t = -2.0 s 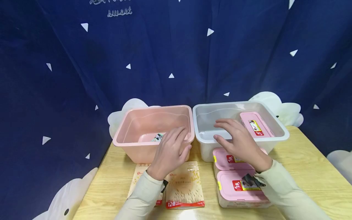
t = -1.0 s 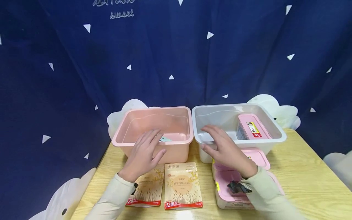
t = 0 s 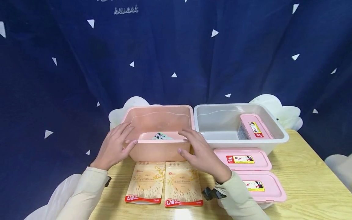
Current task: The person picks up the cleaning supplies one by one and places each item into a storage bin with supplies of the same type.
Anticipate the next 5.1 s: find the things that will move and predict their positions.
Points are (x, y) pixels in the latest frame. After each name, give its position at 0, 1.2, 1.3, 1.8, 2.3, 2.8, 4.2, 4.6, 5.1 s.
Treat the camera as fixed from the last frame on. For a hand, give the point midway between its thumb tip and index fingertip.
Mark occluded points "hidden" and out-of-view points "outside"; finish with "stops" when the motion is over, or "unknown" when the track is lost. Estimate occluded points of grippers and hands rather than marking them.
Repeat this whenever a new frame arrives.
beige wheat-print pouch with red bottom: (183, 184) (183, 184) (183, 184) (183, 184) (183, 184) (183, 184) (175, 183) stops
left hand: (136, 133) (127, 128) stops
right hand: (181, 141) (160, 147) (160, 149) (162, 154) (166, 161) (180, 161) (190, 161) stops

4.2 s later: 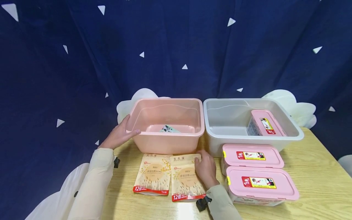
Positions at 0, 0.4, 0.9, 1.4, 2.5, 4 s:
beige wheat-print pouch with red bottom: (186, 178) (187, 178) (187, 179) (186, 180) (185, 183) (192, 161)
right hand: (198, 155) (198, 156) (196, 155) (192, 155) (190, 166) (197, 146)

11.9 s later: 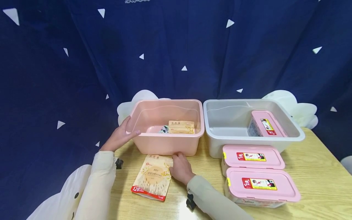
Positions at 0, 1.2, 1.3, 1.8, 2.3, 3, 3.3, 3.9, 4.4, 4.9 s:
beige wheat-print pouch with red bottom: (153, 177) (151, 178) (151, 177) (153, 171) (154, 166) (157, 165) (157, 168) (165, 168) (174, 163) (180, 156)
right hand: (174, 163) (162, 157) (160, 157) (157, 155) (159, 155) (161, 154) (162, 153) (168, 153) (179, 149) (185, 142)

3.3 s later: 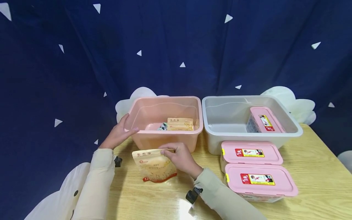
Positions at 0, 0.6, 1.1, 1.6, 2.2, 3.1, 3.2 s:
beige wheat-print pouch with red bottom: (156, 165) (164, 165) (173, 160) (178, 153) (179, 143) (184, 119) (183, 116)
right hand: (161, 151) (167, 151) (178, 146) (184, 139) (186, 128) (189, 98) (188, 96)

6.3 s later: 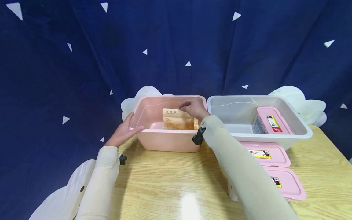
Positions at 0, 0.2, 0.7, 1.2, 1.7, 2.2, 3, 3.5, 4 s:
beige wheat-print pouch with red bottom: (178, 120) (187, 123) stops
left hand: (140, 119) (140, 119) (139, 119) (140, 119) (139, 119) (139, 119) (163, 117) (183, 125) (204, 129)
right hand: (181, 108) (184, 105) (182, 106) (192, 125) (207, 140) (220, 138) (257, 133) (273, 132) (290, 126)

